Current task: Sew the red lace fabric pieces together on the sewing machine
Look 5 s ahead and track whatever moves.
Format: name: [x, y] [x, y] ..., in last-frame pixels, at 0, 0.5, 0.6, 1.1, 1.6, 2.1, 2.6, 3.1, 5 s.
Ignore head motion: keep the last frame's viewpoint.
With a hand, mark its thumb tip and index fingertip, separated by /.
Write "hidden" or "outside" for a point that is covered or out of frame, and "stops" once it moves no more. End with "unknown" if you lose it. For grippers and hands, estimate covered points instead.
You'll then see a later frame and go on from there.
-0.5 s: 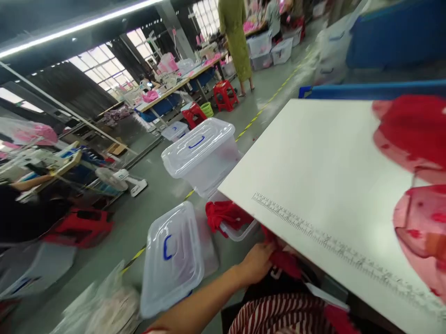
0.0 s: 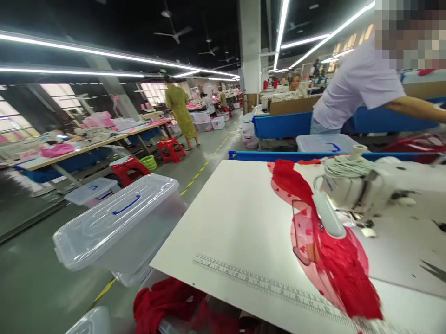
red lace and pink mesh piece: [336, 257] [336, 257] [327, 255] [324, 246] [323, 241] [325, 244] [325, 256] [316, 253] [332, 230]

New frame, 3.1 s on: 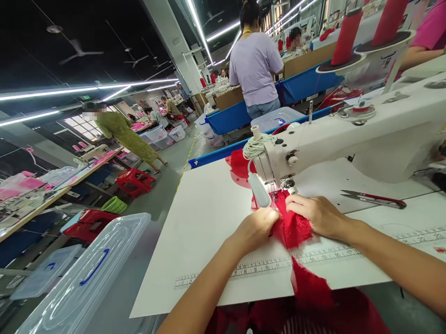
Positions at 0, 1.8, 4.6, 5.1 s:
red lace and pink mesh piece: [287, 221] [293, 196] [294, 190] [295, 196]
right hand: [299, 211]/[296, 219] [302, 189]/[298, 186] [294, 188]/[297, 186] [297, 191]/[293, 192]

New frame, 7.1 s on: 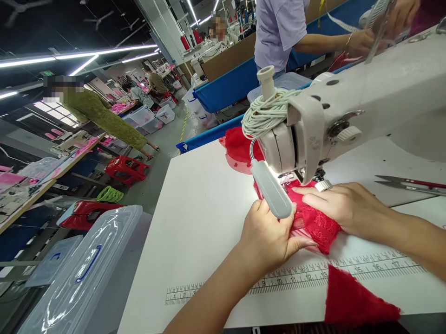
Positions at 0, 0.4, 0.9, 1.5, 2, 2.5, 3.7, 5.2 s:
left hand: [321, 243]/[294, 206] [315, 238]/[291, 206] [328, 251]/[298, 213] [326, 249]/[294, 206] [326, 248]/[296, 206] [322, 242]/[293, 203] [325, 252]/[293, 207] [306, 225]/[293, 211]
right hand: [312, 203]/[310, 211] [312, 203]/[309, 210] [312, 204]/[305, 212] [315, 203]/[311, 214] [314, 200]/[320, 215] [314, 197]/[319, 212] [326, 199]/[321, 213] [319, 202]/[308, 208]

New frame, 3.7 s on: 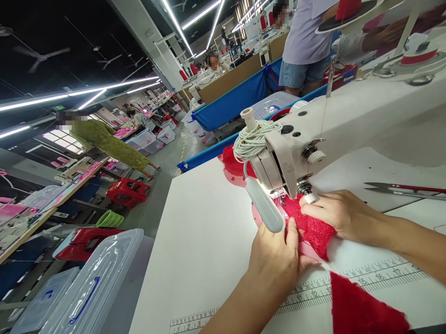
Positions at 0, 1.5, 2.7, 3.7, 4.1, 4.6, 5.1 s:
red lace and pink mesh piece: [305, 227] [302, 222] [295, 206] [294, 207] [293, 206] [294, 208] [302, 222]
red lace cup piece: [360, 310] [360, 310] [360, 310] [344, 295] [345, 295] [345, 299] [349, 303]
left hand: [328, 264]/[292, 219] [306, 237]/[292, 223] [285, 214]/[280, 229] unknown
right hand: [322, 209]/[319, 224] [316, 212]/[307, 219] [321, 194]/[316, 196] [305, 210]/[303, 218] [303, 213]/[310, 226] [304, 221]/[299, 222] [314, 210]/[313, 224]

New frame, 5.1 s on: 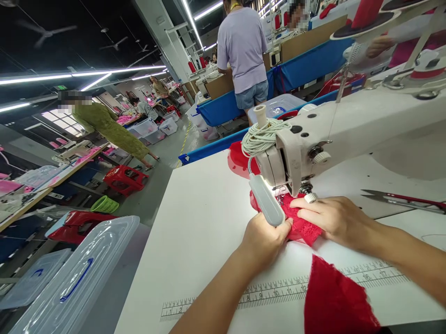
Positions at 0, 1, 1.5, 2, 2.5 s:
left hand: [290, 229]/[289, 225] [314, 256]/[291, 220] [311, 252]/[290, 217] [305, 243]/[288, 214] [307, 247]/[289, 210]
right hand: [311, 211]/[309, 224] [315, 214]/[309, 225] [311, 212]/[305, 220] [306, 211]/[300, 217] [310, 212]/[292, 213]

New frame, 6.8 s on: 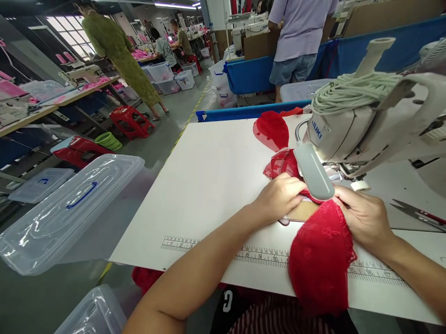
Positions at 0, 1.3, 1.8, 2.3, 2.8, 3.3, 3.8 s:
red lace and pink mesh piece: [291, 173] [290, 171] [290, 171] [290, 172] [310, 191] [315, 193] [314, 194]
red lace cup piece: [322, 257] [310, 257] [310, 259] [310, 260] [315, 268] stops
left hand: [302, 195]/[307, 202] [306, 194]/[311, 196] [305, 190]/[312, 196] [310, 203]/[307, 202] [311, 212]/[298, 212] [331, 226]/[310, 204] [323, 227]/[310, 203]

